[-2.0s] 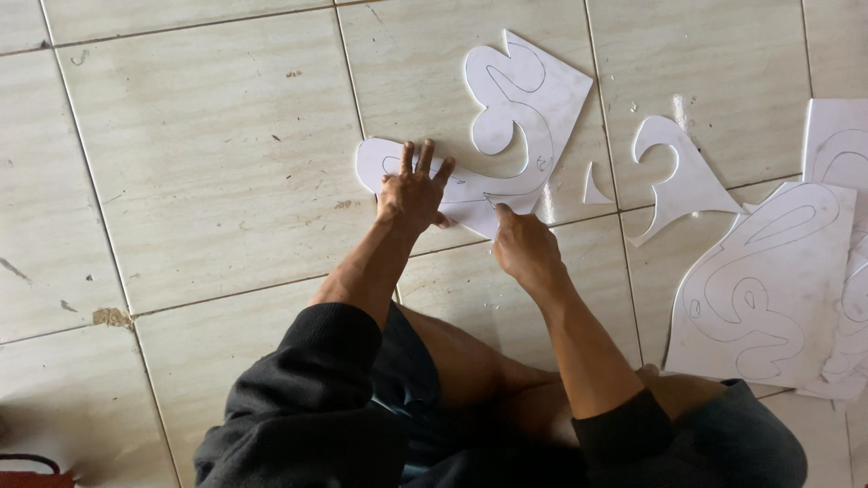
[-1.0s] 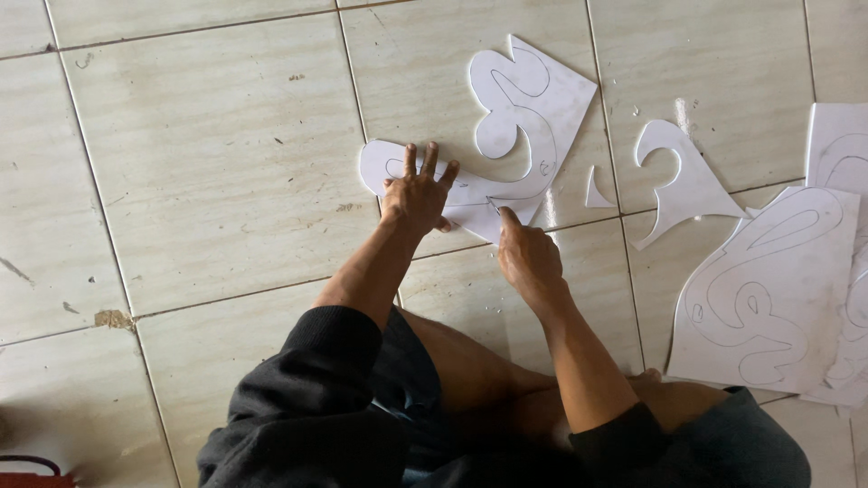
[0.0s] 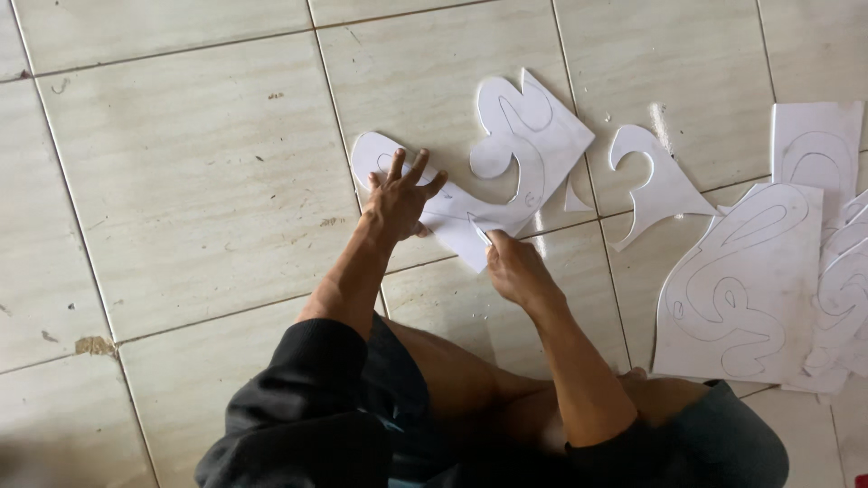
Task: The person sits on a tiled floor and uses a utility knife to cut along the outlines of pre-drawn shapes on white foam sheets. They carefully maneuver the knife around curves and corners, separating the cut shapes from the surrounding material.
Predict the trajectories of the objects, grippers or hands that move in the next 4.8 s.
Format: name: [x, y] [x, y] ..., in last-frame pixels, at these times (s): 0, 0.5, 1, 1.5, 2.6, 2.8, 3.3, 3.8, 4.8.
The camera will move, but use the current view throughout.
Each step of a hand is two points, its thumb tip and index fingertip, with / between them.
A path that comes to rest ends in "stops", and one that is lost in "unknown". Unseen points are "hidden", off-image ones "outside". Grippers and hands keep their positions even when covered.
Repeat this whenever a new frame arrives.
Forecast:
white foam sheet with curved drawn shape: [513, 214] [495, 223] [501, 213] [498, 210] [494, 218] [493, 216] [490, 213] [490, 213] [487, 219]
utility knife: [483, 235] [525, 213] [465, 212] [448, 201] [443, 202] [445, 204] [447, 207] [449, 214] [464, 230]
left hand: [422, 235]/[442, 177] [400, 223]/[433, 176] [418, 245]/[427, 162] [417, 239]/[419, 152] [415, 243]/[415, 150] stops
right hand: [493, 250]/[484, 241] [530, 237]/[524, 211] [471, 228]/[464, 207] [455, 220]/[450, 201] [455, 224]/[451, 204] [458, 226]/[453, 209] [464, 230]/[456, 211] [470, 241]/[459, 218] [485, 254]/[471, 235]

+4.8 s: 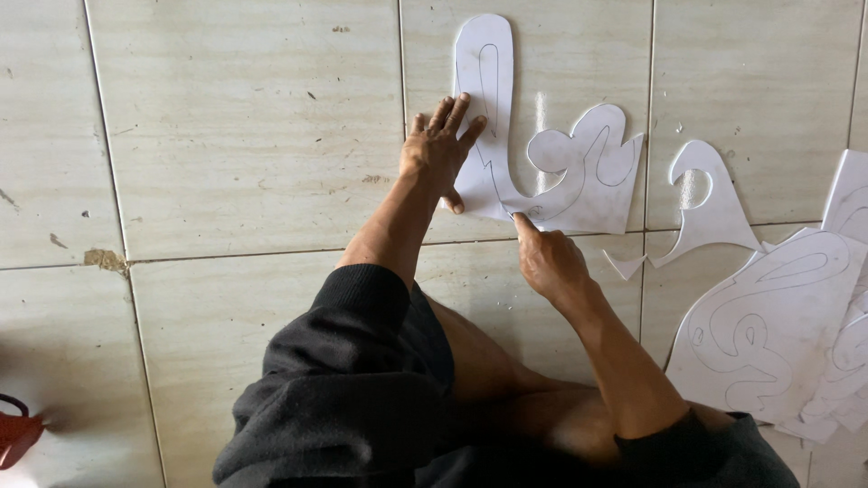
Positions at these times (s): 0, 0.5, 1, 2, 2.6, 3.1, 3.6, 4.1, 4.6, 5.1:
white foam sheet with curved drawn shape: [540, 207] [541, 208] [542, 209] [552, 205] [540, 206] [545, 210] [528, 209] [582, 186] [603, 171] [629, 154]
utility knife: [513, 214] [517, 219] [527, 228] [496, 178] [506, 208] [561, 226] [540, 216] [585, 176] [610, 157] [642, 149]
jagged pointed foam offcut: hidden hidden hidden hidden hidden hidden hidden [568, 182] [583, 162] [539, 142]
left hand: [454, 217]/[483, 122] [454, 217]/[482, 122] [451, 212]/[483, 123] [446, 206]/[479, 117] [444, 209]/[480, 117] [458, 218]/[484, 120] [482, 170]/[445, 131] [556, 180]/[555, 155] [555, 166]/[554, 125] [511, 141]/[515, 114]
right hand: [531, 244]/[518, 221] [536, 247]/[519, 232] [549, 259]/[528, 245] [502, 198]/[500, 177] [522, 240]/[513, 221] [571, 248]/[556, 227] [524, 234]/[532, 203] [567, 196]/[563, 193] [587, 174]/[581, 180] [615, 165]/[609, 174]

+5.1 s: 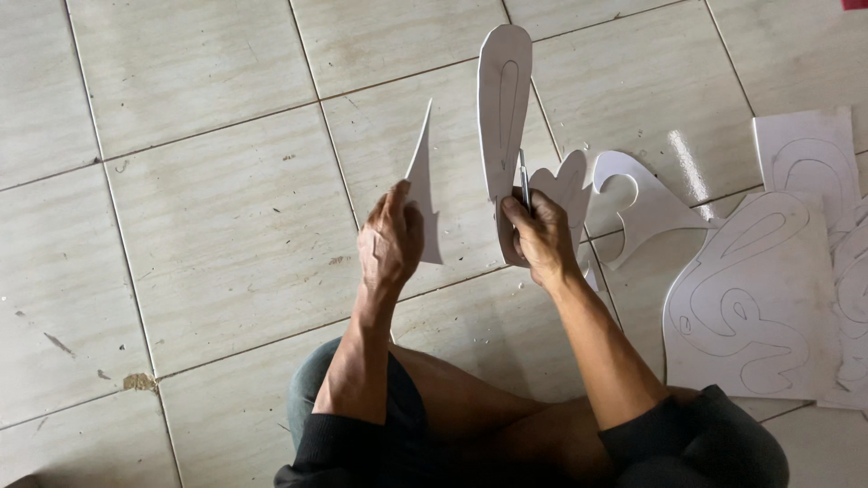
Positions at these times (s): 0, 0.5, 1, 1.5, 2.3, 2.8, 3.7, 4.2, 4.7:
white foam sheet with curved drawn shape: [515, 190] [480, 206] [546, 208] [579, 219] [591, 234] [590, 222] [581, 206] [555, 206] [450, 164]
utility knife: [523, 183] [496, 214] [502, 239] [580, 299] [536, 293] [536, 295] [566, 276] [653, 248] [428, 264]
jagged pointed foam offcut: [422, 203] [403, 210] [382, 218] [382, 218] [382, 218] [382, 218] [382, 218] [382, 218] [414, 252]
left hand: [413, 207]/[411, 187] [433, 213]/[417, 153] [483, 301]/[491, 242] [525, 289]/[512, 247] [512, 297]/[519, 261] [512, 293]/[515, 252] [521, 288]/[515, 246] [513, 279]/[491, 232] [420, 230]/[404, 197]
right hand: [507, 201]/[507, 209] [481, 223]/[482, 227] [522, 255]/[523, 257] [586, 316]/[565, 288] [546, 302]/[528, 293] [555, 301]/[540, 287] [545, 284]/[538, 277] [632, 255]/[605, 284] [434, 280]/[423, 246]

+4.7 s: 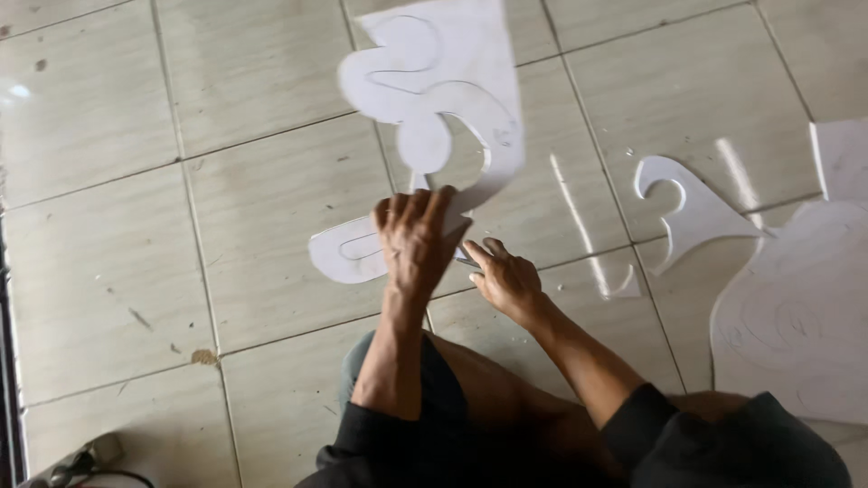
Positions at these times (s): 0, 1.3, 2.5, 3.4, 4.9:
white foam sheet with curved drawn shape: [498, 163] [485, 233] [468, 230] stops
utility knife: [469, 260] [584, 200] [477, 194] [468, 190] [467, 192]
jagged pointed foam offcut: [458, 247] [608, 227] stops
left hand: [466, 224]/[454, 192] [471, 252]/[479, 254] [416, 261]/[447, 207] [423, 273]/[447, 211] [419, 260]/[445, 212]
right hand: [474, 276]/[465, 244] [590, 218]/[581, 212] [488, 207]/[479, 195] stops

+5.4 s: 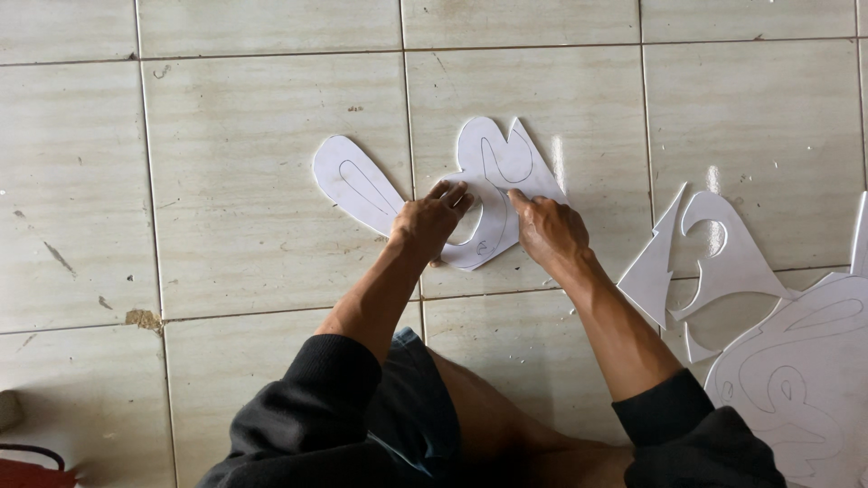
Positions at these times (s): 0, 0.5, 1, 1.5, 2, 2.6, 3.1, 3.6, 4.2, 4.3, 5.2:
white foam sheet with curved drawn shape: [491, 230] [492, 231] [492, 230] [496, 225] [502, 224] [501, 225] [514, 217] [515, 216] stops
utility knife: [506, 192] [509, 197] [513, 206] [520, 204] [524, 202] [524, 211] [532, 200] [533, 208] [539, 207] [540, 207] [544, 222]
left hand: [429, 261]/[468, 202] [431, 255]/[469, 203] [430, 253]/[468, 203] [448, 262]/[470, 205] [469, 276]/[487, 193] [469, 277]/[487, 193] [507, 272]/[490, 188] [507, 271]/[489, 187] [519, 270]/[504, 192] [515, 272]/[504, 195] [504, 267]/[509, 195]
right hand: [527, 214]/[516, 206] [532, 224]/[516, 210] [530, 234]/[518, 215] [534, 232]/[523, 217] [539, 228]/[525, 216] [540, 239]/[528, 225] [548, 229]/[531, 212] [551, 238]/[536, 217] [554, 231]/[540, 219] [550, 231]/[538, 220] [553, 248]/[544, 231]

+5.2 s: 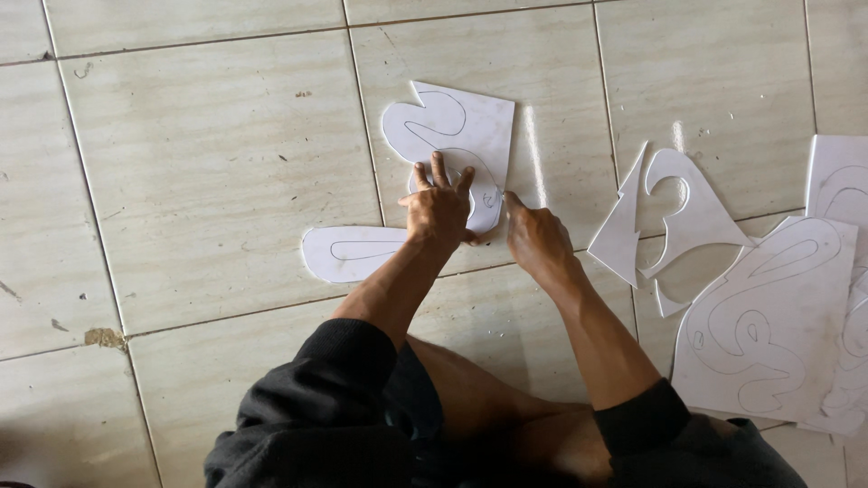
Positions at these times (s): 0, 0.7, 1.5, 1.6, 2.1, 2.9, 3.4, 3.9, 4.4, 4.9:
white foam sheet with curved drawn shape: [484, 190] [487, 181] [488, 180] [489, 179] [488, 179] [491, 179] [491, 179] [494, 181] [496, 204] [483, 224]
utility knife: [507, 195] [511, 183] [514, 188] [515, 189] [515, 196] [521, 193] [522, 201] [521, 214] [557, 222] [494, 188]
left hand: [472, 244]/[470, 170] [483, 241]/[473, 171] [478, 237]/[473, 172] [480, 236]/[474, 171] [478, 235]/[472, 172] [489, 230]/[471, 175] [470, 208]/[473, 172] [480, 218]/[475, 175] [479, 258]/[484, 191] [429, 268]/[466, 200]
right hand: [518, 220]/[508, 203] [532, 203]/[515, 196] [528, 211]/[516, 196] [530, 212]/[517, 196] [530, 225]/[518, 202] [529, 223]/[517, 210] [528, 230]/[519, 213] [527, 244]/[524, 219] [556, 241]/[556, 218] [508, 211]/[493, 194]

